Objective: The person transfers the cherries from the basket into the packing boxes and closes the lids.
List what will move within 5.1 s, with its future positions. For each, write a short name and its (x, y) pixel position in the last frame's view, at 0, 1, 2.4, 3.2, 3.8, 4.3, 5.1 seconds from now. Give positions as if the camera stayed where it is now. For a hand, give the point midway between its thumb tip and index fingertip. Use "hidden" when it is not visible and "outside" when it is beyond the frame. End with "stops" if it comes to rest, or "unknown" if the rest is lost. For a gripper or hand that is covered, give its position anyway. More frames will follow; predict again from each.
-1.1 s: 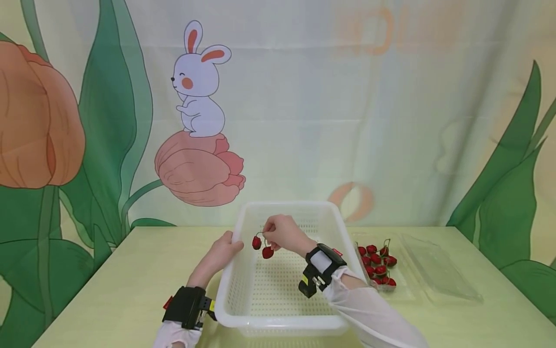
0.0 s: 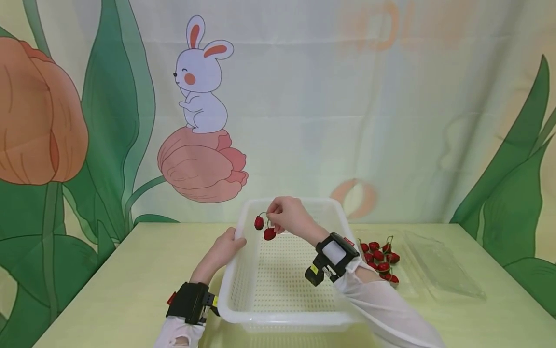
pair of red cherries: (264, 228) (275, 219) (306, 210) (323, 209) (340, 210) (352, 211) (371, 224)
right hand: (264, 212) (273, 203) (302, 196) (318, 195) (332, 195) (344, 196) (362, 207)

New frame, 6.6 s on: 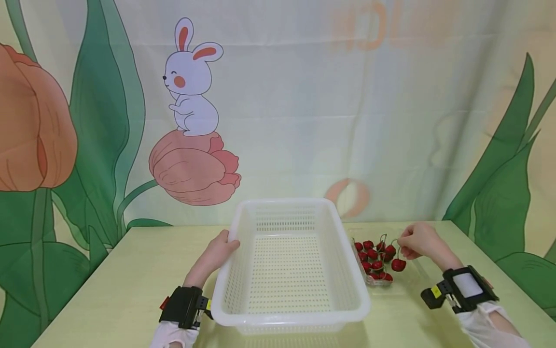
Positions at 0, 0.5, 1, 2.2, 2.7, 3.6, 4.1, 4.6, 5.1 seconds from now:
pair of red cherries: (394, 258) (395, 267) (397, 271) hidden hidden hidden hidden hidden hidden
white plastic basket: (288, 265) (288, 265) (288, 265) (288, 265) (289, 264) (278, 265) (274, 265) (270, 266) (269, 264)
left hand: (235, 233) (235, 233) (236, 233) (236, 233) (236, 233) (219, 232) (221, 221) (261, 237) (289, 296)
right hand: (379, 236) (379, 244) (379, 248) (342, 238) (333, 241) (325, 241) (323, 241) stops

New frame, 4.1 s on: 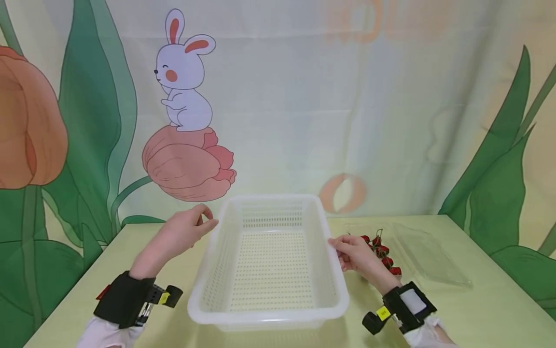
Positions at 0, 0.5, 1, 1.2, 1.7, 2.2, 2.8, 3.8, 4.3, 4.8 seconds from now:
white plastic basket: (270, 261) (265, 262) (265, 260) (264, 260) (261, 261) (237, 260) (210, 257) (178, 259) stops
left hand: (215, 217) (255, 233) (283, 292) (283, 301) (273, 306) (250, 305) (219, 302) (192, 294) (242, 273) (244, 271)
right hand: (318, 237) (315, 238) (314, 238) (314, 238) (316, 237) (313, 243) (305, 250) (337, 257) stops

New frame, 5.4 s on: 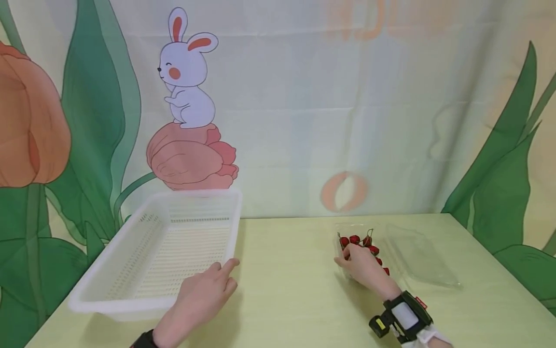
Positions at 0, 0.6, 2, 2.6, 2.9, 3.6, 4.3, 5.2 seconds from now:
white plastic basket: (171, 252) (149, 253) (145, 255) stops
clear plastic clamshell box: (387, 256) (368, 251) (355, 251) (342, 252) (333, 251) (320, 247) (314, 249) (303, 255)
left hand: (234, 260) (212, 261) (285, 247) (294, 246) (286, 244) (277, 243) (264, 241) (263, 248)
right hand: (326, 251) (309, 247) (351, 238) (338, 239) (332, 231) (331, 244) (334, 238) (325, 236)

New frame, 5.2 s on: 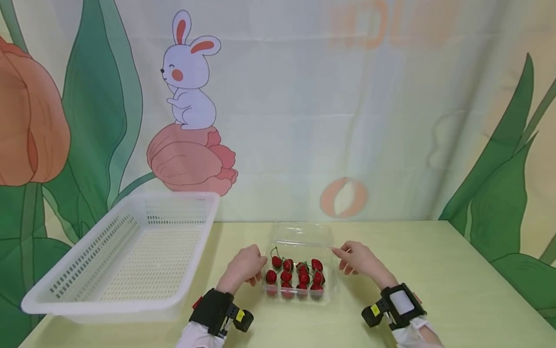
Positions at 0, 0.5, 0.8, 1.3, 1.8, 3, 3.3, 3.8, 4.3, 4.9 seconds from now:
right hand: (323, 246) (323, 248) (324, 236) (320, 230) (326, 223) (321, 238) stops

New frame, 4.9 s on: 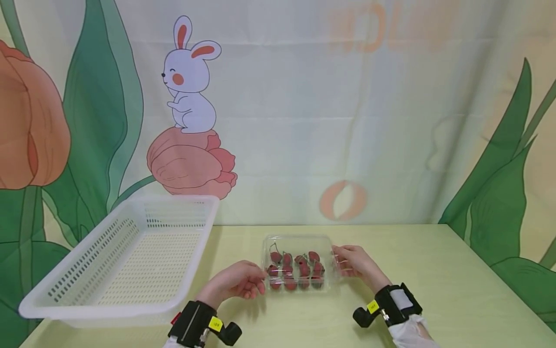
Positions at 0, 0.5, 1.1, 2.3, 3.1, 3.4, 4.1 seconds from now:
right hand: (320, 242) (320, 242) (328, 254) (324, 264) stops

